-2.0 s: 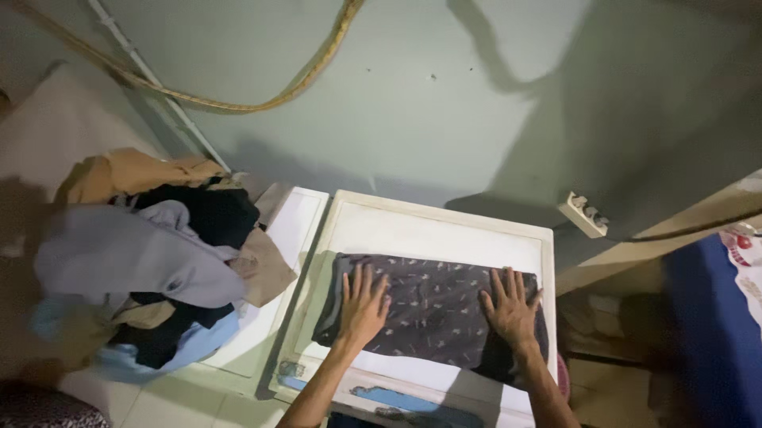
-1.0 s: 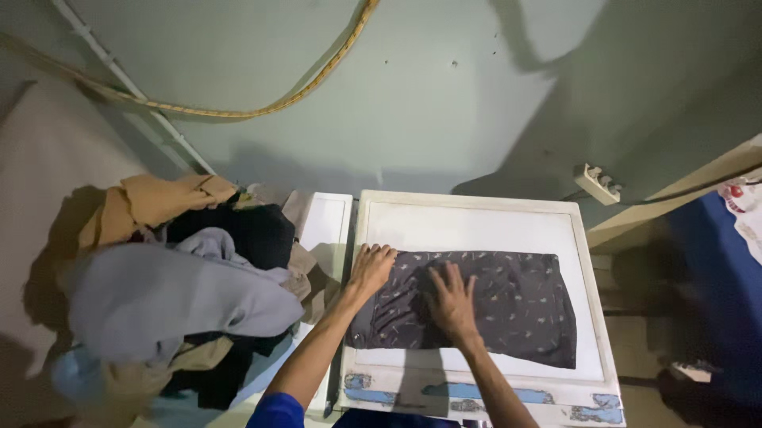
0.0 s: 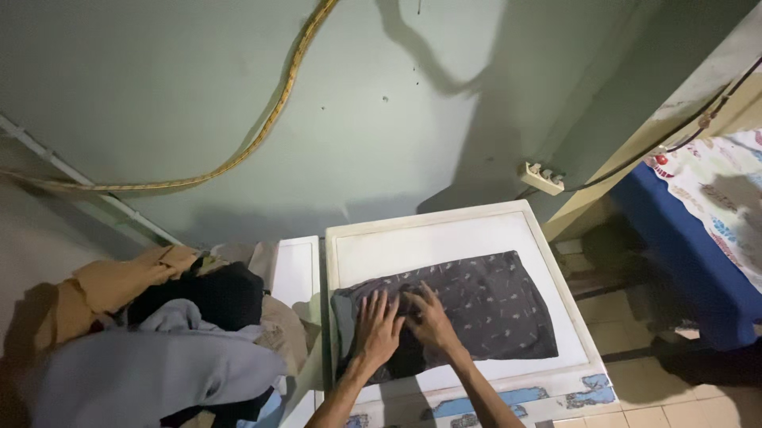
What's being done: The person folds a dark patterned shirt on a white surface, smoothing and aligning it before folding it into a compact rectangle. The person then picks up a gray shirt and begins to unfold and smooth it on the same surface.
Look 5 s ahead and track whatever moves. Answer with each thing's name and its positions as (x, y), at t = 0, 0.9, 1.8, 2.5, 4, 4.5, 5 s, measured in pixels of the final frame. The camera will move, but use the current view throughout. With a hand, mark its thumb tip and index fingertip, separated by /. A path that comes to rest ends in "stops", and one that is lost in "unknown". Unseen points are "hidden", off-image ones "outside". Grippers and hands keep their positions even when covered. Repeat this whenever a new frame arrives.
dark patterned garment with gray band: (445, 315) (439, 317) (451, 315) (460, 321) (460, 321) (456, 321) (459, 313)
left hand: (401, 320)/(396, 297) (448, 334)/(439, 308) (471, 291)/(462, 273) (451, 321)/(442, 302) (452, 327)/(441, 303) (544, 377)/(549, 350) (547, 337)/(551, 324)
right hand: (408, 320)/(408, 294) (477, 315)/(484, 287) (508, 269)/(512, 250) (526, 289)/(530, 269) (527, 323)/(525, 293) (520, 282)/(532, 249) (526, 269)/(531, 263)

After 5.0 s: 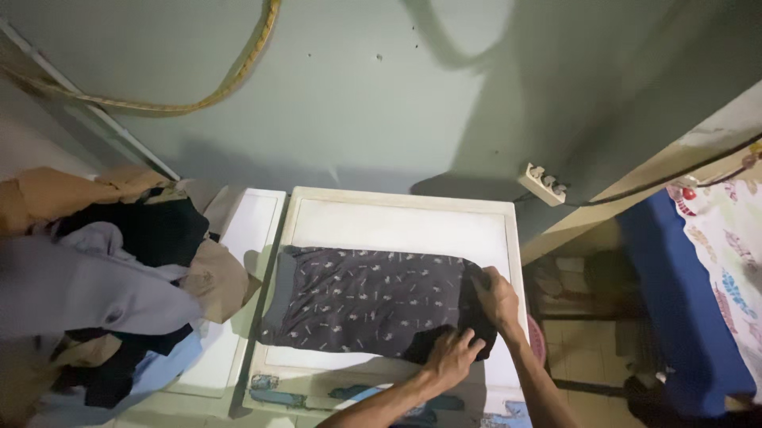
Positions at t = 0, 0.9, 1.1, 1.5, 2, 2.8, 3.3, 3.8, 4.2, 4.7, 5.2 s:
dark patterned garment with gray band: (381, 303) (363, 303) (365, 304) (375, 308) (380, 307) (386, 305) (384, 302) (383, 301) (381, 300) (380, 300) (387, 300)
left hand: (472, 353)/(480, 342) (379, 335)/(361, 316) (377, 327)/(356, 305) (386, 334)/(374, 309) (388, 336)/(375, 310) (430, 310)/(424, 281) (447, 322)/(439, 286) (440, 320)/(438, 289) (399, 293)/(386, 269) (431, 286)/(432, 268) (451, 268)/(452, 253)
right hand: (476, 280)/(484, 275) (436, 283)/(442, 267) (439, 313)/(456, 285) (466, 311)/(473, 313) (467, 326)/(470, 320) (479, 344)/(475, 340) (479, 293)/(504, 276) (479, 273)/(491, 268) (464, 271)/(477, 254) (469, 270)/(476, 266) (480, 269)/(488, 257)

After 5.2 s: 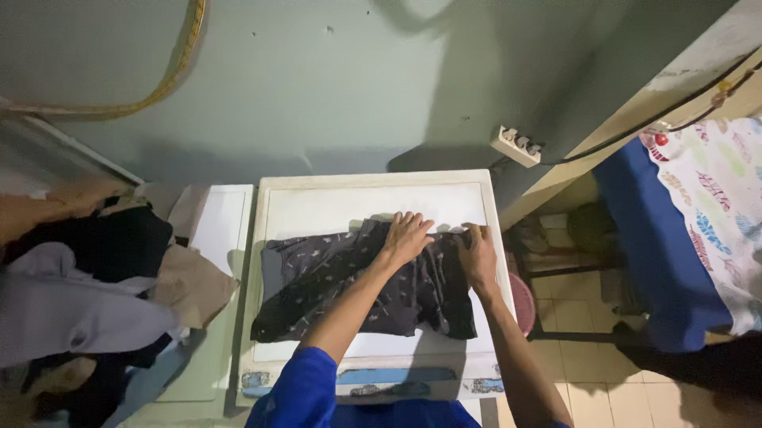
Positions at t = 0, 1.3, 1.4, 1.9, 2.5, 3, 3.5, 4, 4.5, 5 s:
dark patterned garment with gray band: (367, 283) (367, 285) (366, 287) (366, 289) (363, 284) (361, 279) (361, 286) (361, 284) (336, 285) (325, 282)
left hand: (430, 241)/(430, 225) (389, 327)/(390, 321) (390, 328)/(392, 323) (403, 346)/(396, 331) (412, 296)/(406, 263) (414, 297)/(405, 267) (453, 325)/(449, 300) (453, 317)/(453, 309) (376, 321)/(364, 307) (375, 323)/(377, 308)
right hand: (458, 238)/(465, 226) (416, 341)/(416, 334) (416, 334)/(416, 333) (412, 355)/(413, 339) (427, 274)/(426, 254) (408, 254)/(416, 231) (453, 246)/(472, 229) (456, 237)/(467, 232) (373, 253)/(381, 232) (380, 242)/(374, 232)

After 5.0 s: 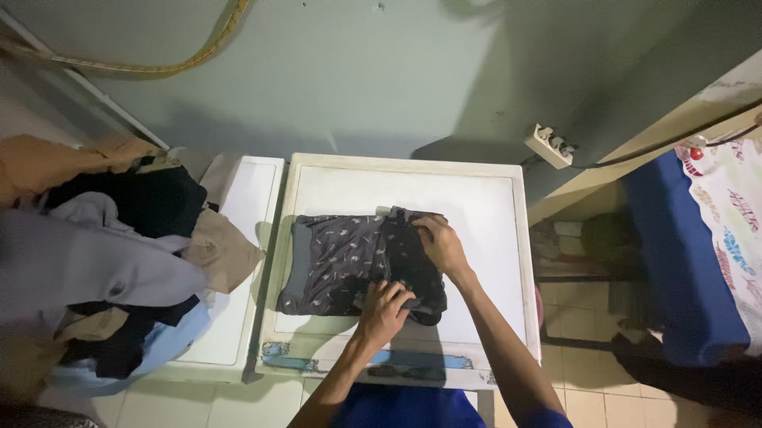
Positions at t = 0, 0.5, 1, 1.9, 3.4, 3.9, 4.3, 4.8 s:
dark patterned garment with gray band: (363, 265) (365, 267) (364, 266) (364, 272) (411, 270) (408, 274) (423, 249) (420, 249)
left hand: (408, 310)/(412, 295) (409, 297)/(396, 283) (406, 299)/(394, 285) (394, 300)/(383, 299) (435, 308)/(429, 296) (437, 305)/(421, 279) (408, 282)/(413, 256) (387, 277)/(363, 254)
right hand: (421, 230)/(416, 220) (406, 224)/(407, 216) (402, 220)/(402, 208) (403, 221)/(411, 215) (454, 224)/(460, 220) (457, 253)/(464, 229) (477, 277)/(501, 254) (465, 290)/(480, 276)

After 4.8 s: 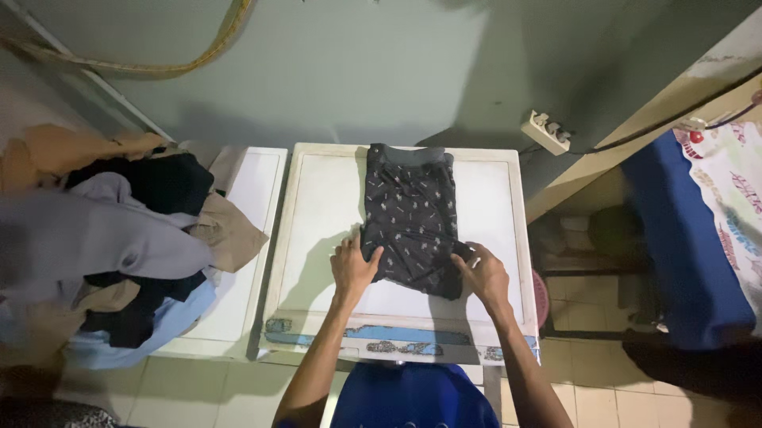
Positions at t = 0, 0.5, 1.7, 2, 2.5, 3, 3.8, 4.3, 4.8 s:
dark patterned garment with gray band: (411, 221) (412, 220) (409, 215) (407, 217) (406, 224) (409, 248) (411, 222) stops
left hand: (380, 249)/(357, 229) (373, 236)/(368, 232) (374, 235)/(368, 230) (372, 236)/(367, 222) (362, 288)/(359, 278) (395, 275)/(393, 261) (404, 247)/(411, 219) (414, 287)/(408, 243) (394, 302)/(389, 274)
right hand: (454, 258)/(470, 246) (462, 262)/(462, 254) (462, 251)/(464, 238) (460, 259)/(459, 247) (466, 293)/(469, 284) (439, 278)/(442, 268) (415, 248)/(423, 213) (415, 256)/(422, 226) (430, 314)/(433, 280)

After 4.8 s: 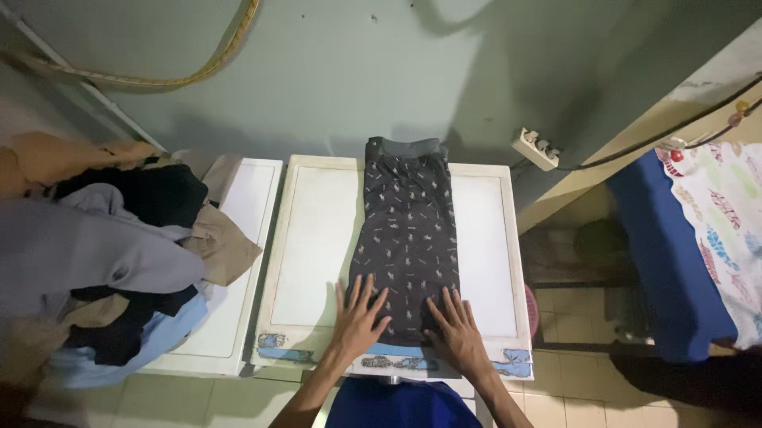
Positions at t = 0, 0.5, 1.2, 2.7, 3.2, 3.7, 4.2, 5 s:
dark patterned garment with gray band: (407, 240) (408, 245) (406, 247) (410, 242) (409, 240) (407, 231) (408, 222) (405, 233)
left hand: (390, 318)/(385, 290) (360, 316)/(349, 290) (361, 322)/(353, 297) (356, 333)/(370, 310) (354, 320)/(356, 306) (353, 292)/(351, 284) (349, 274)/(350, 265) (352, 273)/(346, 258)
right hand: (426, 331)/(430, 296) (449, 326)/(467, 299) (449, 333)/(465, 301) (464, 348)/(454, 317) (467, 332)/(466, 321) (476, 315)/(471, 305) (476, 286)/(475, 284) (457, 274)/(466, 269)

